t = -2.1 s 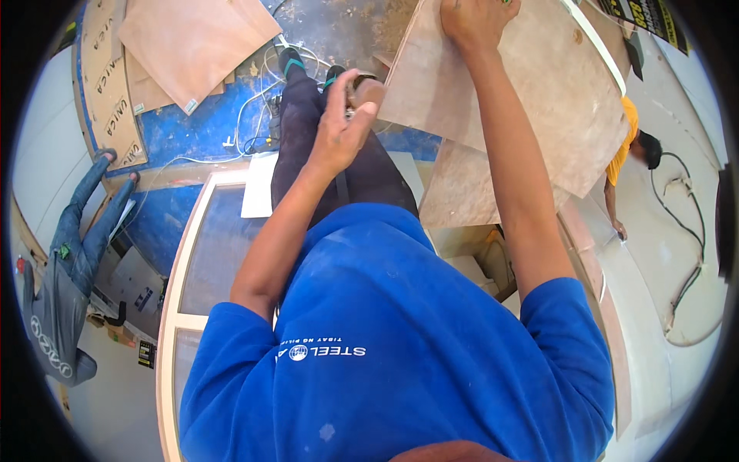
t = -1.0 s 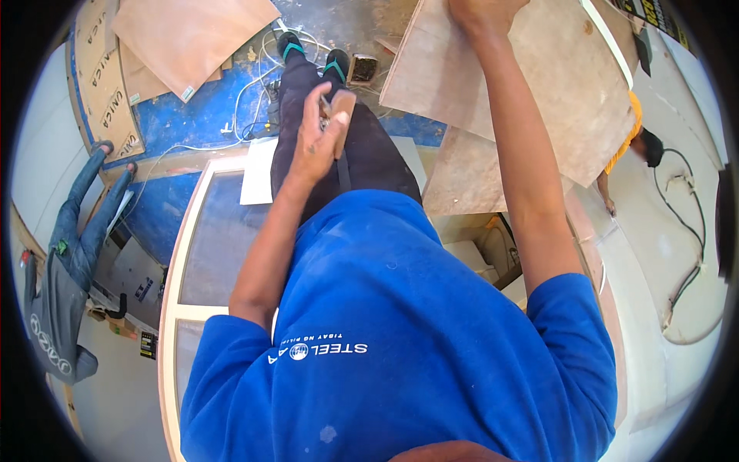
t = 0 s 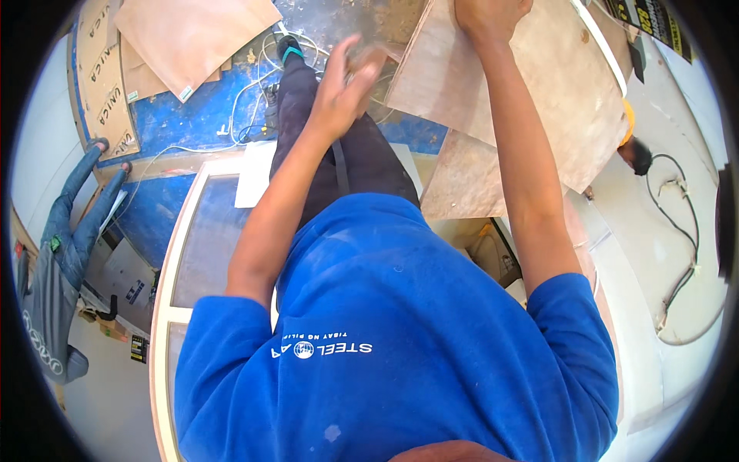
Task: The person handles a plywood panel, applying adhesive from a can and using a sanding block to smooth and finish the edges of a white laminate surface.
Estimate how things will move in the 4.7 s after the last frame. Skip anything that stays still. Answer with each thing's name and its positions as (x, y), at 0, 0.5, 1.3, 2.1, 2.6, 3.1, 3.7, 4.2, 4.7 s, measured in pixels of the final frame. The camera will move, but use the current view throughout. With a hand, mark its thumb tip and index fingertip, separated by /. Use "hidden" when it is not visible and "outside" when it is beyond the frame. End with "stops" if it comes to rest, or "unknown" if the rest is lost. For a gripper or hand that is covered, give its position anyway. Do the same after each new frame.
plywood panel with white laminate face: (531, 75) (535, 78) (502, 70) (502, 61) (498, 79) (515, 76) (656, 172) (684, 122) (710, 139)
small wooden hand plane: (367, 67) (357, 133) (277, 113) (286, 112) (299, 103) (333, 101) (306, 74) (292, 66) (323, 8)
left hand: (370, 69)/(355, 41) (357, 133)/(347, 100) (274, 102)/(266, 95) (286, 105)/(279, 98) (272, 90)/(311, 80) (320, 84)/(342, 88) (291, 52)/(316, 55) (279, 38)/(307, 45) outside
right hand: outside outside (375, 180)/(366, 170) (414, 97)/(400, 83) (384, 112)/(361, 50) (447, 105)/(439, 67) (633, 159)/(622, 74) unknown

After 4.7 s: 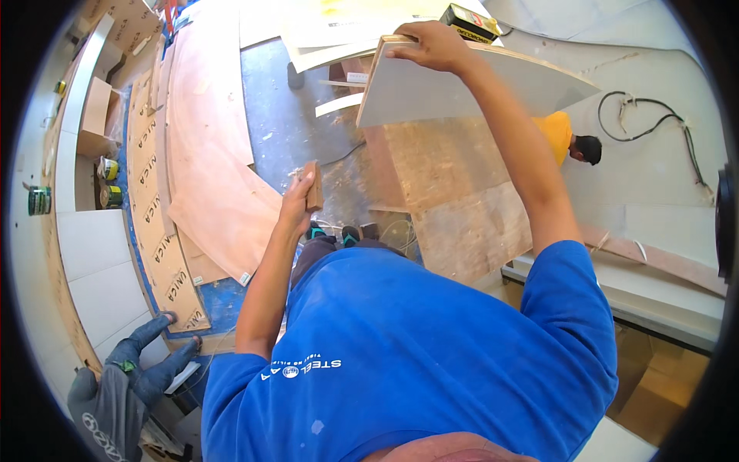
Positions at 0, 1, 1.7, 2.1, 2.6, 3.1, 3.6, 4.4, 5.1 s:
plywood panel with white laminate face: (453, 85) (481, 87) (457, 73) (445, 71) (450, 68) (448, 65) (455, 74) (429, 85) (446, 94)
small wooden hand plane: (312, 187) (336, 72) (361, 20) (357, 22) (347, 54) (353, 48) (361, 38) (318, 227) (285, 215)
left hand: (309, 174)/(315, 175) (336, 71)/(323, 55) (366, 18)/outside (362, 21)/outside (349, 55)/(340, 37) (363, 55)/(343, 34) (371, 49)/(351, 25) (327, 226)/(323, 219) (285, 200)/(289, 210)
right hand: (389, 55)/(400, 41) (384, 40)/(379, 27) (382, 28)/(381, 18) (383, 28)/(383, 23) (383, 28)/(378, 14) (384, 27)/(378, 14) (384, 41)/(380, 21) (390, 37)/(401, 45) (401, 59)/(408, 33)

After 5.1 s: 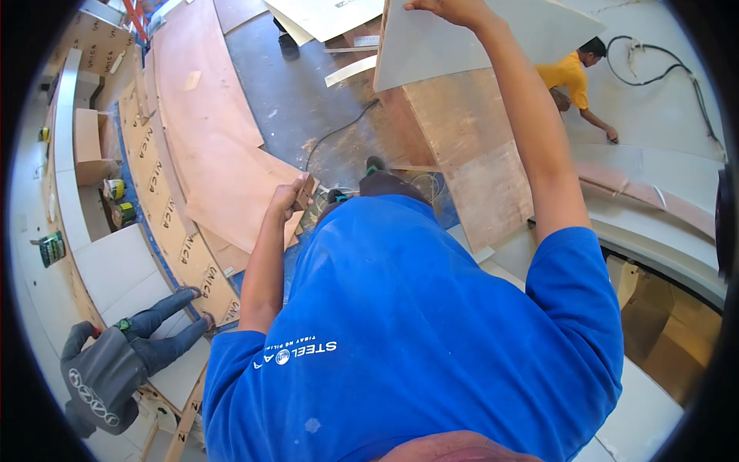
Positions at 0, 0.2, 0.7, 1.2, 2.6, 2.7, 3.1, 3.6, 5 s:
plywood panel with white laminate face: (468, 40) (467, 36) (486, 31) (499, 39) (515, 38) (516, 39) (518, 37) (516, 34) (485, 48)
small wooden hand plane: (305, 192) (297, 199) (315, 107) (337, 32) (344, 39) (344, 38) (336, 37) (353, 34) (368, 12)
left hand: (302, 177)/(308, 186) (298, 182)/(303, 191) (305, 92)/(319, 97) (308, 20)/(331, 10) (315, 26)/(334, 18) (317, 22)/(336, 15) (314, 18)/(333, 13) (324, 20)/(345, 15) (355, 36)/(385, 38)
right hand: (408, 6)/outside (405, 7)/outside (406, 11)/outside (488, 15)/(494, 5) (575, 32)/(582, 28) (575, 30)/(580, 26) (571, 24)/(573, 22) (566, 32)/(573, 26) (590, 50)/(582, 48)

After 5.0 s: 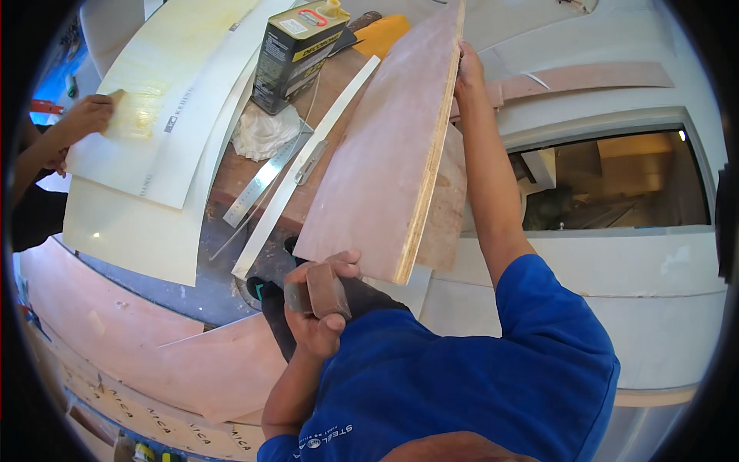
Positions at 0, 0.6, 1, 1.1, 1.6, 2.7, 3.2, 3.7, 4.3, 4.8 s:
plywood panel with white laminate face: (393, 150) (387, 167) (390, 170) (386, 172) (396, 171) (465, 130) (488, 141) (528, 174) (531, 153) (532, 162)
small wooden hand plane: (321, 292) (316, 294) (313, 296) (315, 300) (299, 290) (268, 157) stops
left hand: (340, 329)/(321, 260) (354, 324)/(325, 265) (356, 322)/(323, 261) (359, 326)/(325, 263) (325, 278)/(298, 254) (393, 243)/(376, 195) (436, 235)/(454, 192) (474, 283)/(498, 233) (488, 272)/(513, 230) (476, 278)/(502, 226)
right hand: (458, 39)/(445, 39) (464, 30)/(450, 32) (462, 29)/(446, 32) (469, 35)/(445, 39) (452, 179)/(422, 178) (506, 129)/(496, 133) (529, 105)/(498, 70) (577, 110)/(540, 73) (572, 100)/(527, 68) (571, 103)/(537, 74)

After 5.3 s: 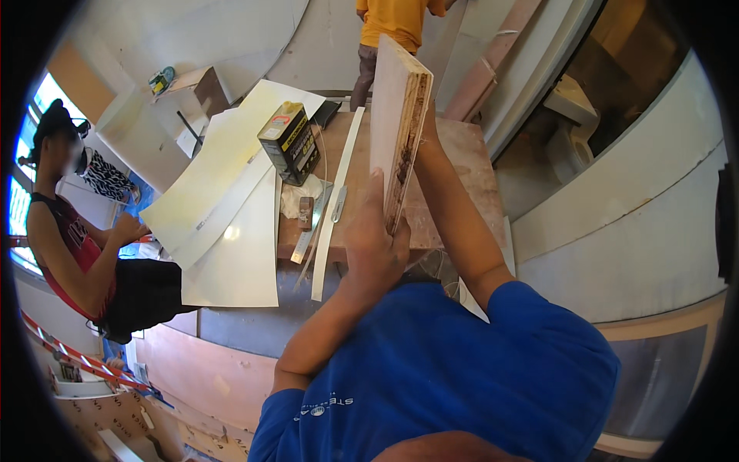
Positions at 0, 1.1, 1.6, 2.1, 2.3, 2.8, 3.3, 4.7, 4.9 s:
plywood panel with white laminate face: (397, 121) (429, 131) (417, 138) (420, 176) (429, 187) (442, 153) (459, 168) (451, 177) (453, 172)
small wooden hand plane: (306, 213) (306, 213) (306, 213) (306, 213) (306, 207) (294, 212) (408, 141) (447, 124) (445, 123)
left hand: (397, 220)/(376, 172) (400, 214)/(403, 164) (407, 228)/(403, 181) (431, 275)/(426, 230) (335, 221)/(317, 205) (299, 213)/(287, 211) (409, 152)/(414, 137) (431, 118)/(463, 116) (431, 118)/(461, 116)
right hand: (414, 61)/(388, 59) (462, 87)/(436, 81) (435, 93)/(427, 85) (451, 172)/(445, 118) (470, 189)/(464, 136) (473, 212)/(464, 162) (501, 238)/(501, 205) (496, 258)/(507, 256) (500, 255)/(513, 250)

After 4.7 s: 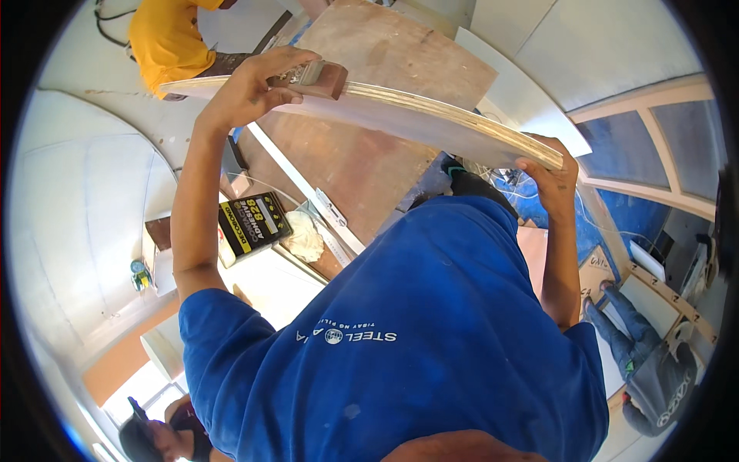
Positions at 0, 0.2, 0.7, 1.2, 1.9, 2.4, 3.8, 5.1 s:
plywood panel with white laminate face: (387, 115) (383, 114) (343, 105) (337, 106) (312, 105) (294, 95) (303, 102) (317, 88)
small wooden hand plane: (316, 79) (313, 81) (315, 78) (268, 79) (152, 100) (228, 74) (205, 76) (147, 149)
left hand: (295, 101)/(317, 54) (295, 103)/(316, 58) (310, 105)/(324, 58) (277, 106)/(293, 65) (149, 118)/(146, 103) (252, 92)/(260, 55) (213, 94)/(217, 62) (136, 139)/(138, 134)
right hand: (517, 160)/(525, 140) (519, 158)/(528, 134) (469, 148)/(459, 108) (475, 146)/(468, 119) (487, 143)/(480, 115) (338, 102)/(340, 72) (404, 123)/(412, 103) (425, 120)/(437, 97)

